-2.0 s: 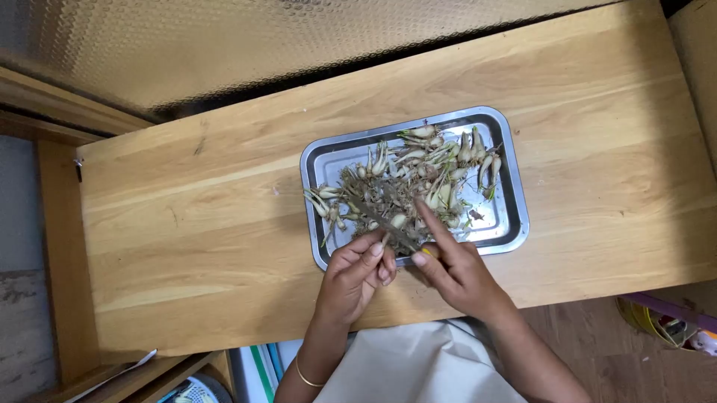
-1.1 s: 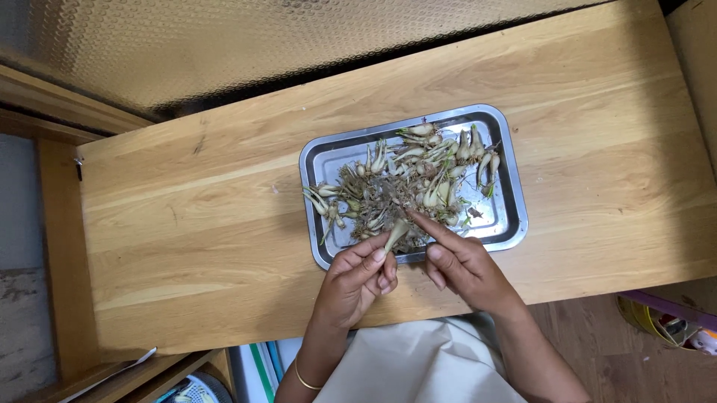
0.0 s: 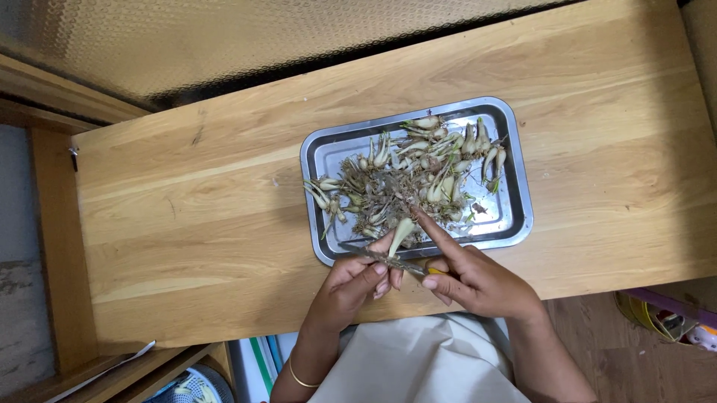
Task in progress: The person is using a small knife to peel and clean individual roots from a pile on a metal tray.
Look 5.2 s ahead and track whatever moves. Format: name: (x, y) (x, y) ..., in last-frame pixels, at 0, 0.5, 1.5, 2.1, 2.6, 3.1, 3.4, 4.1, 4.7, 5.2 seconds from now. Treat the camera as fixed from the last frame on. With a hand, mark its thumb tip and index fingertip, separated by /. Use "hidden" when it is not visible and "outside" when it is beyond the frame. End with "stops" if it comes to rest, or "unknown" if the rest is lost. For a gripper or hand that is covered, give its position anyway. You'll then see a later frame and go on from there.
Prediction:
small knife with yellow handle: (401, 264) (403, 266) (410, 262) (402, 270) (410, 259) (416, 268) (423, 258) (460, 191) (405, 273) (414, 264)
left hand: (384, 266)/(399, 232) (391, 267)/(405, 261) (392, 266)/(415, 256) (393, 273)/(399, 231) (398, 273)/(404, 283) (398, 271)/(396, 296) (393, 269)/(409, 251) (392, 274)/(404, 236) (390, 276)/(400, 237) (397, 273)/(407, 275)
right hand: (425, 278)/(412, 210) (426, 281)/(420, 210) (436, 281)/(425, 216) (425, 286)/(418, 224) (435, 278)/(422, 221) (440, 288)/(432, 218) (448, 282)/(444, 218) (473, 224)/(465, 195) (427, 294)/(427, 220) (437, 285)/(435, 211)

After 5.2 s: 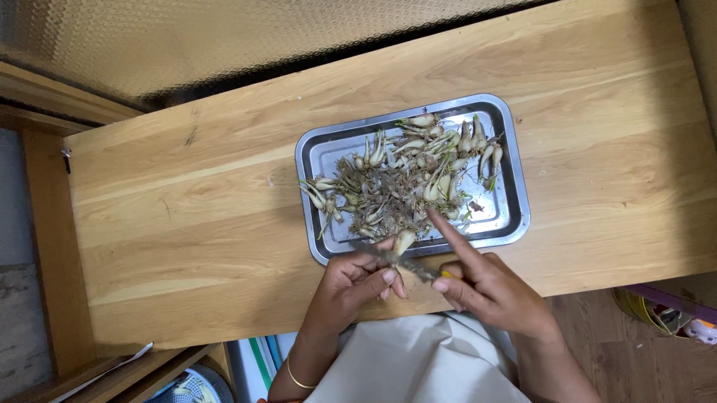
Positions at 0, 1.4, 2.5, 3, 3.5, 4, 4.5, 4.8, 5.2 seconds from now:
small knife with yellow handle: (411, 265) (401, 278) (437, 239) (406, 271) (400, 275) (389, 258) (407, 257) (390, 259) (410, 224)
pale root bulb with stem: (402, 242) (400, 243) (392, 240) (398, 245) (395, 244) (393, 236) stops
left hand: (394, 274)/(404, 276) (389, 282)/(395, 238) (386, 270)/(398, 234) (394, 274)/(405, 295) (391, 276)/(403, 299) (390, 273)/(392, 290) (387, 269)/(398, 232) (393, 272)/(402, 266) (390, 269)/(401, 234)
right hand: (434, 286)/(432, 211) (423, 298)/(406, 250) (445, 254)/(446, 209) (428, 289)/(422, 217) (420, 289)/(417, 224) (415, 283)/(402, 250) (437, 285)/(424, 241) (411, 284)/(400, 249) (434, 261)/(429, 229)

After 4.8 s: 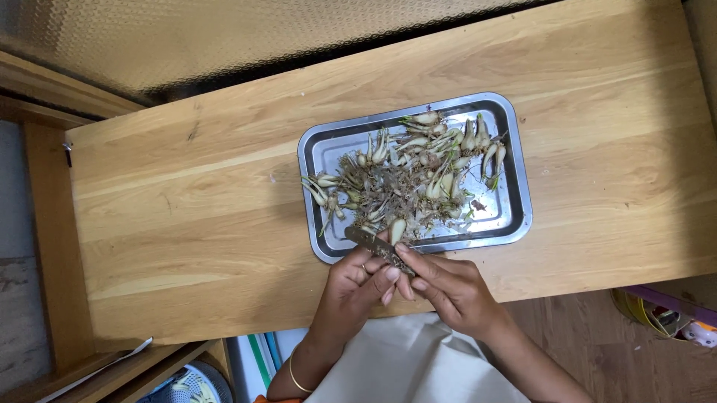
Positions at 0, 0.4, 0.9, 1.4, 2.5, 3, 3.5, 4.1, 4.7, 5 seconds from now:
small knife with yellow handle: (393, 256) (413, 221) (398, 252) (408, 275) (419, 274) (409, 273) (406, 268) (420, 223) (466, 186) (399, 262)
pale root bulb with stem: (397, 231) (396, 232) (397, 229) (410, 241) (416, 242) (413, 240) (410, 241) (404, 239) (402, 236) (399, 230)
left hand: (396, 269)/(405, 263) (393, 266)/(405, 231) (396, 266)/(408, 249) (402, 279)/(402, 239) (400, 272)/(408, 259) (399, 273)/(403, 247) (399, 272)/(409, 258) (396, 264)/(403, 240) (388, 257)/(399, 238) (386, 257)/(391, 234)
right hand: (414, 281)/(403, 246) (437, 259)/(432, 226) (416, 276)/(408, 244) (436, 293)/(416, 255) (440, 294)/(443, 226) (432, 292)/(433, 226) (429, 291)/(426, 228) (448, 265)/(442, 229) (479, 226)/(473, 187) (414, 279)/(419, 209)

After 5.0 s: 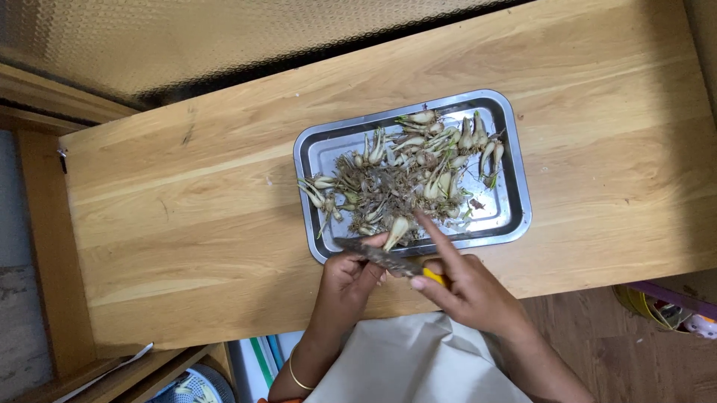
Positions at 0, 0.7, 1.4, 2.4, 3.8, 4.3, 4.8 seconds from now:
small knife with yellow handle: (398, 264) (414, 239) (413, 248) (430, 233) (433, 195) (409, 232) (428, 235)
pale root bulb with stem: (397, 232) (396, 240) (404, 237) (403, 242) (399, 238) (401, 244) (407, 247)
left hand: (384, 260)/(389, 235) (386, 263)/(397, 239) (387, 262)/(401, 239) (382, 263)/(395, 244) (376, 257)/(392, 239) (382, 262)/(398, 248) (391, 266)/(402, 251)
right hand: (412, 280)/(417, 210) (436, 265)/(425, 217) (436, 267)/(421, 219) (451, 258)/(432, 220) (452, 233)/(447, 197) (438, 266)/(424, 231) (451, 264)/(443, 216)

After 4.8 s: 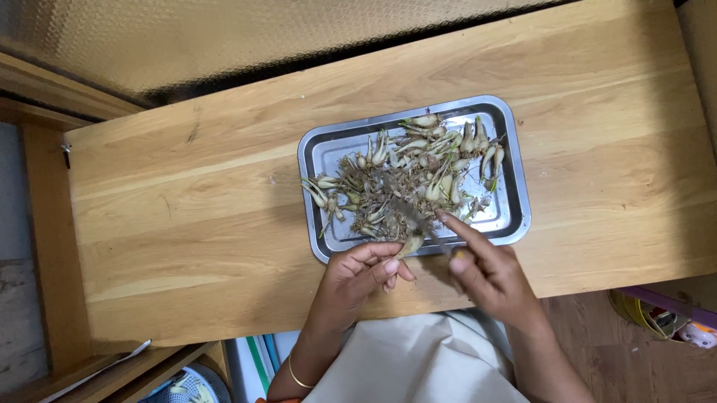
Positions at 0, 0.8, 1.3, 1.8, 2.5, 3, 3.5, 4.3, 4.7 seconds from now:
small knife with yellow handle: (431, 234) (407, 259) (421, 232) (438, 207) (462, 202) (397, 252) (408, 236) (410, 223) (442, 221)
pale root bulb with stem: (410, 246) (408, 237) (405, 238) (406, 239) (405, 236) (403, 234) (402, 232) (400, 234) (397, 227)
left hand: (395, 264)/(405, 250) (392, 259)/(405, 265) (391, 257)/(398, 240) (390, 258)/(398, 242) (385, 252)/(394, 239) (386, 251)/(390, 267) (390, 254)/(391, 235) (385, 251)/(387, 234) (378, 247)/(387, 230)
right hand: (455, 263)/(447, 216) (425, 279)/(425, 220) (443, 259)/(426, 223) (453, 240)/(446, 204) (472, 213)/(470, 179) (415, 276)/(420, 215) (427, 263)/(421, 222) (433, 260)/(423, 221) (447, 239)/(445, 218)

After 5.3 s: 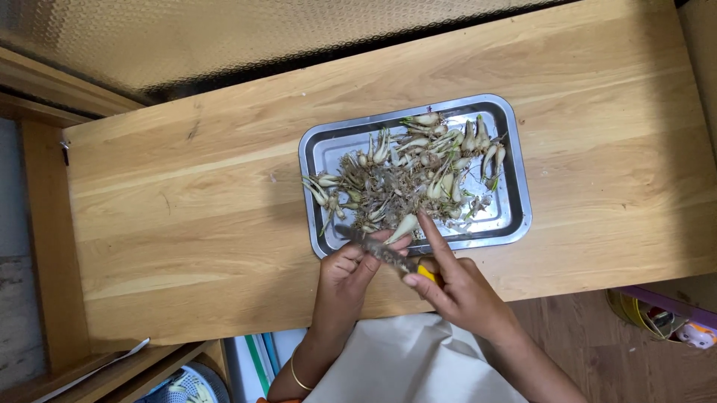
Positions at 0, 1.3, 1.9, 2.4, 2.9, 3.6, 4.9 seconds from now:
small knife with yellow handle: (395, 260) (410, 245) (393, 253) (465, 209) (408, 259) (422, 267) (403, 279)
left hand: (382, 250)/(397, 238) (393, 259)/(404, 246) (389, 259)/(396, 233) (388, 258)/(405, 239) (387, 250)/(392, 277) (377, 250)/(387, 228) (379, 264)/(380, 223)
right hand: (408, 280)/(423, 212) (430, 267)/(419, 217) (414, 282)/(403, 247) (477, 232)/(475, 198) (426, 278)/(428, 219) (447, 285)/(438, 222) (422, 297)/(414, 249)

